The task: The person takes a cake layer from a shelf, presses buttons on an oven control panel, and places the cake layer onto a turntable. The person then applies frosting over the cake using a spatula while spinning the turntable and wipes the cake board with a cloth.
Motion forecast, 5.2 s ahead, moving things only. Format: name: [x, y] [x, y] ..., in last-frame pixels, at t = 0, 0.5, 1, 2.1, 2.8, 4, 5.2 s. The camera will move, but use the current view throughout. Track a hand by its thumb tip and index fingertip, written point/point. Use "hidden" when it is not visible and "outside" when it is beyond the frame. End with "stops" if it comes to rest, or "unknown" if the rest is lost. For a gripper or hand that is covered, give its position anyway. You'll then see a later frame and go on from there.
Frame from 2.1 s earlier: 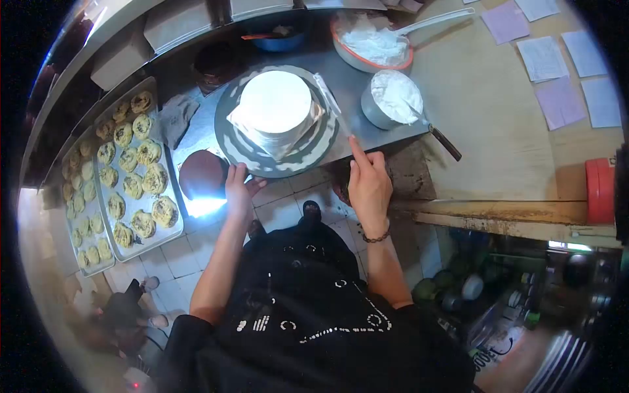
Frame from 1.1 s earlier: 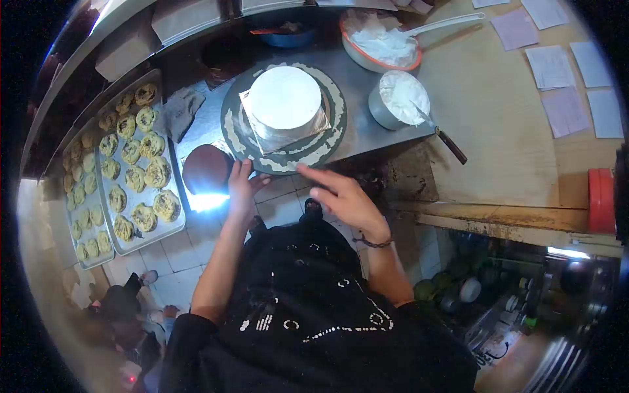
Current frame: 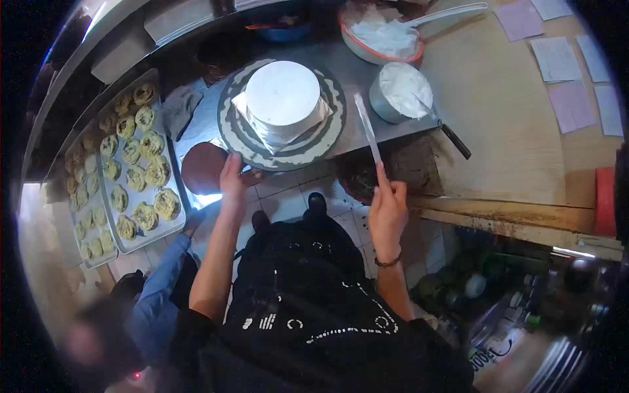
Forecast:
black-handled icing spatula: [371, 140] [330, 110] [309, 113] [359, 115] [356, 122] stops
white frosted cake: [283, 96] [281, 97] [280, 97] [276, 98] [276, 98] [276, 98] [267, 108]
grey cloth: [180, 110] [180, 110] [180, 110] [180, 110] [172, 109] [342, 160] [305, 132]
left hand: [236, 154]/[243, 150] [243, 157]/[248, 154] [249, 161]/[253, 156] [225, 153]/[224, 158] [152, 94]/[149, 97] [277, 183]/[279, 179] [243, 164]/[246, 162]
right hand: [380, 192]/[380, 165] [343, 163]/[342, 135] [329, 167]/[325, 139] [365, 136]/[362, 116] [370, 166]/[365, 146] [339, 150]/[338, 138] [312, 151]/[302, 130]

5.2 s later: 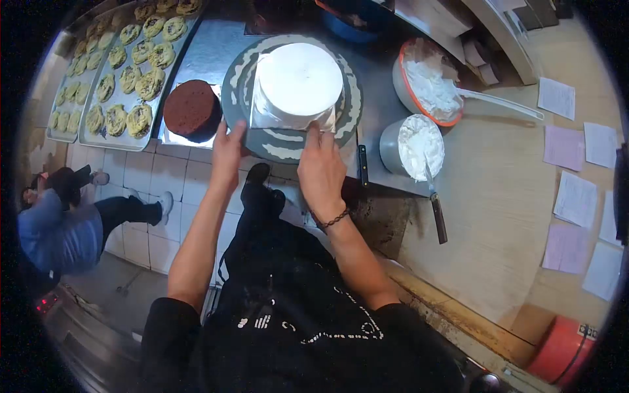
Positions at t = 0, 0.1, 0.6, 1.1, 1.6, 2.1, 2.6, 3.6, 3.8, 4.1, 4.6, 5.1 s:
grey cloth: [316, 128] [305, 129] [303, 135] [284, 133] [301, 132] [294, 131] [220, 183] [132, 204] [118, 208] outside [170, 14] [201, 42]
left hand: [242, 119]/[244, 120] [250, 129]/[249, 129] [254, 140]/[261, 145] [257, 137]/[258, 140] [256, 141]/[261, 136] [257, 140]/[264, 138] [213, 179]/[240, 169] [165, 205]/[173, 205] [106, 174]/[117, 175] outside unknown
right hand: [312, 148]/[316, 123] [303, 151]/[307, 126] [299, 155]/[309, 129] [278, 155]/[287, 128] [294, 150]/[302, 126] [290, 152]/[297, 126] [238, 168]/[240, 130] [150, 152]/[150, 134] [78, 57]/[90, 37] [82, 89]/[97, 62] [201, 238]/[197, 211] [310, 189]/[313, 174]

